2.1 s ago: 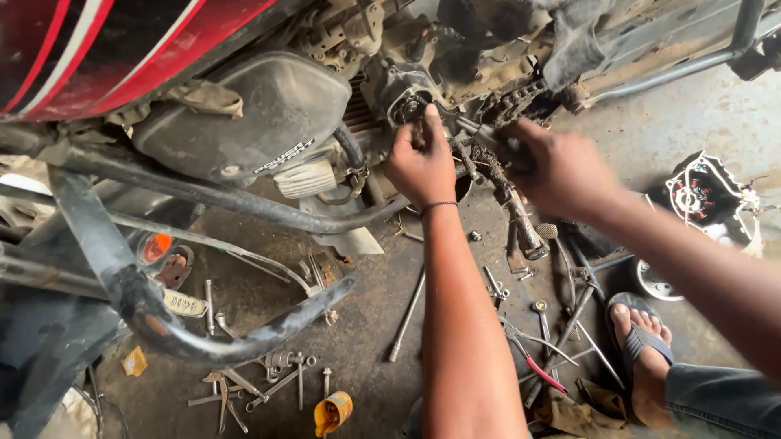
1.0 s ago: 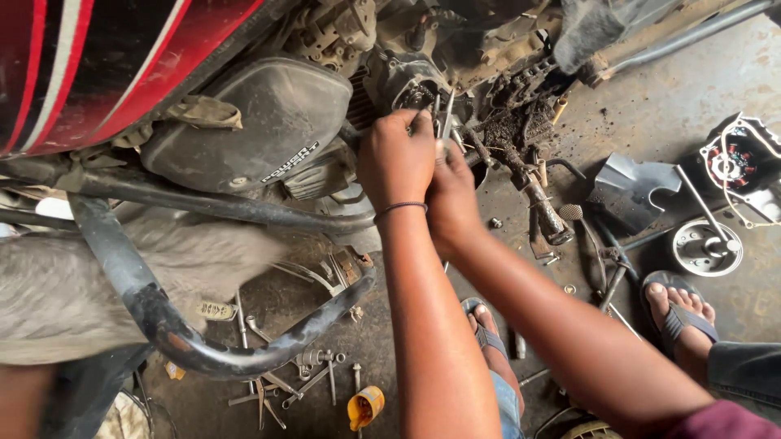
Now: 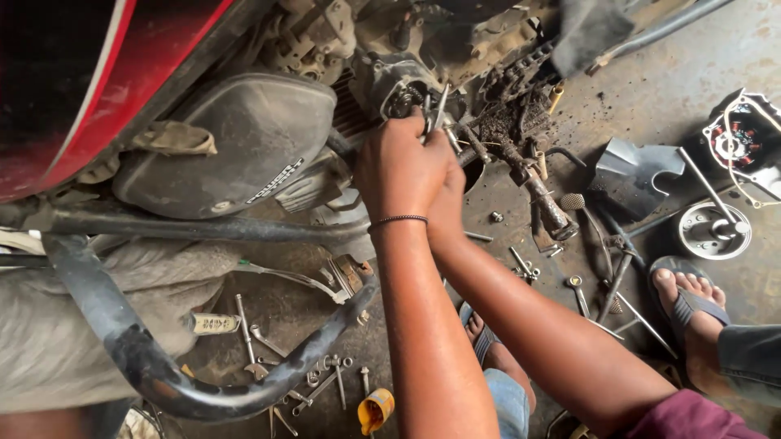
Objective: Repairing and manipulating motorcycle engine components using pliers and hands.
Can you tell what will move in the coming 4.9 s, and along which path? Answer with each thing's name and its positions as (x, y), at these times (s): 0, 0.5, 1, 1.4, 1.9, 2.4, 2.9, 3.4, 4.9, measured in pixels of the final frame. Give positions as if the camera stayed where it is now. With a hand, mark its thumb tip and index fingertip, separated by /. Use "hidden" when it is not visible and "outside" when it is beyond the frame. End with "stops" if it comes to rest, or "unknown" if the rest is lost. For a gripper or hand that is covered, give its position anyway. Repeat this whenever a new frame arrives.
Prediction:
dark-handled circlip pliers: (436, 122) (438, 124) (443, 127) (439, 119) (465, 223) (483, 294) (509, 325) (526, 321) hidden
left hand: (441, 125)/(430, 126) (437, 133)/(426, 115) (442, 130)/(432, 132) (437, 132)/(435, 126) (444, 106)/(422, 109) (438, 122)/(419, 132) (431, 108)/(427, 123) (413, 108)/(416, 129) (707, 317)/(698, 268)
right hand: (402, 159)/(411, 145) (400, 159)/(409, 145) (395, 166)/(407, 144) (391, 163)/(410, 138) (422, 173)/(422, 137) (477, 312)/(472, 288) (503, 341)/(502, 314) (534, 359)/(540, 335) (596, 238)/(586, 240)

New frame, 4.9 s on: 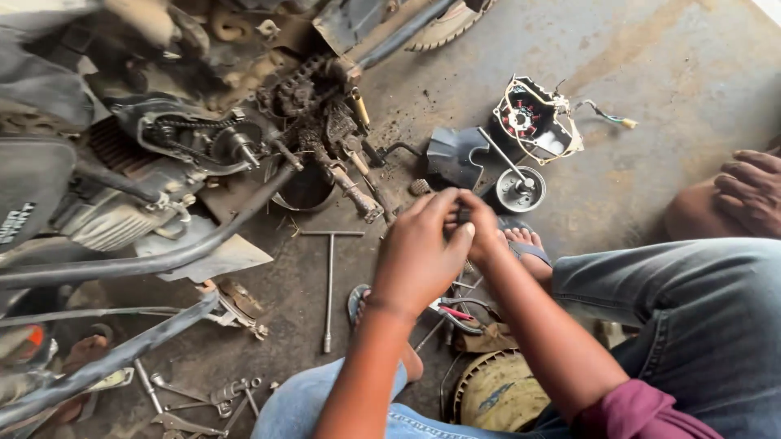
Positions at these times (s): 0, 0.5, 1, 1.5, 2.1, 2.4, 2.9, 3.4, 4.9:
small metal chain loop: (195, 127) (195, 127) (195, 127) (195, 127) (217, 143) (218, 143) (222, 143) (215, 148) (190, 156)
left hand: (467, 227)/(455, 191) (377, 236)/(360, 201) (268, 225)/(255, 218) (189, 181)/(210, 173) (187, 152)/(200, 151) (189, 155)/(201, 155) (185, 155)/(202, 153) (185, 154)/(200, 158) (186, 161)/(177, 160)
right hand: (459, 193)/(452, 197) (572, 178)/(546, 185) (581, 172)/(568, 179) (362, 199)/(367, 187) (250, 170)/(272, 128) (249, 172)/(275, 131) (256, 173)/(277, 143) (249, 170)/(267, 133) (216, 158)/(210, 151)

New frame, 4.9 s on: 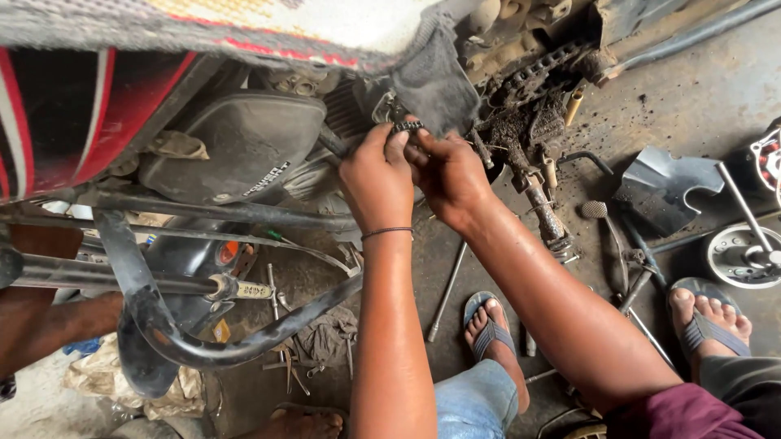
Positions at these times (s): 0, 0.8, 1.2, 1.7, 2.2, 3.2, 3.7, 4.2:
small metal chain loop: (410, 127) (411, 147) (420, 132) (451, 124) (676, 210) (715, 279) (709, 289) (709, 289)
left hand: (402, 130)/(391, 124) (384, 120)/(378, 124) (395, 139)/(386, 132) (434, 139)/(425, 130) (581, 236)/(574, 183) (554, 226)/(548, 176) (503, 218)/(490, 175) (401, 170)/(395, 166)
right hand: (423, 134)/(420, 123) (451, 128)/(454, 120) (458, 129)/(463, 117) (481, 113)/(488, 111) (704, 190)/(670, 208) (733, 272)/(726, 269) outside (579, 187)/(571, 172)

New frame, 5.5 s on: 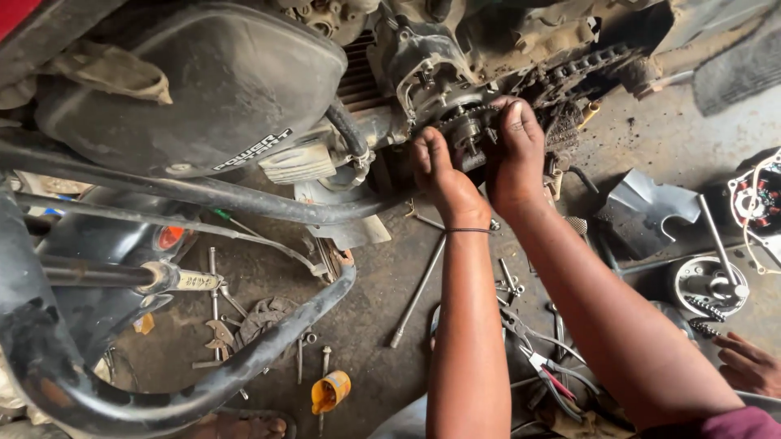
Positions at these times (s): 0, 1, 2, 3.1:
right hand: (511, 105)/(495, 107) (497, 113)/(493, 118) (482, 113)/(487, 110) (480, 115)/(482, 112)

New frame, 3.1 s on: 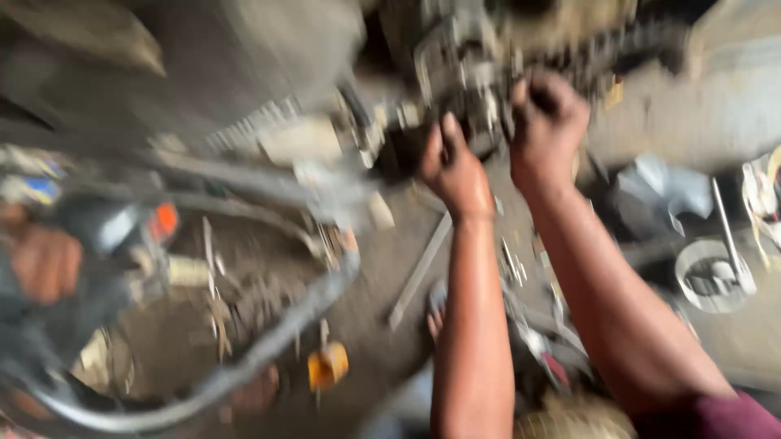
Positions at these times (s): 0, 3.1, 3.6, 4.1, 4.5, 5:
green-handled screwdriver: (241, 199) (241, 199) (247, 218) (248, 282) (287, 358) (389, 432)
left hand: (448, 119)/(452, 118) (315, 261)/(302, 261) (299, 248)/(298, 254) (288, 316)/(298, 319) (283, 381)/(297, 390) (346, 433)/outside

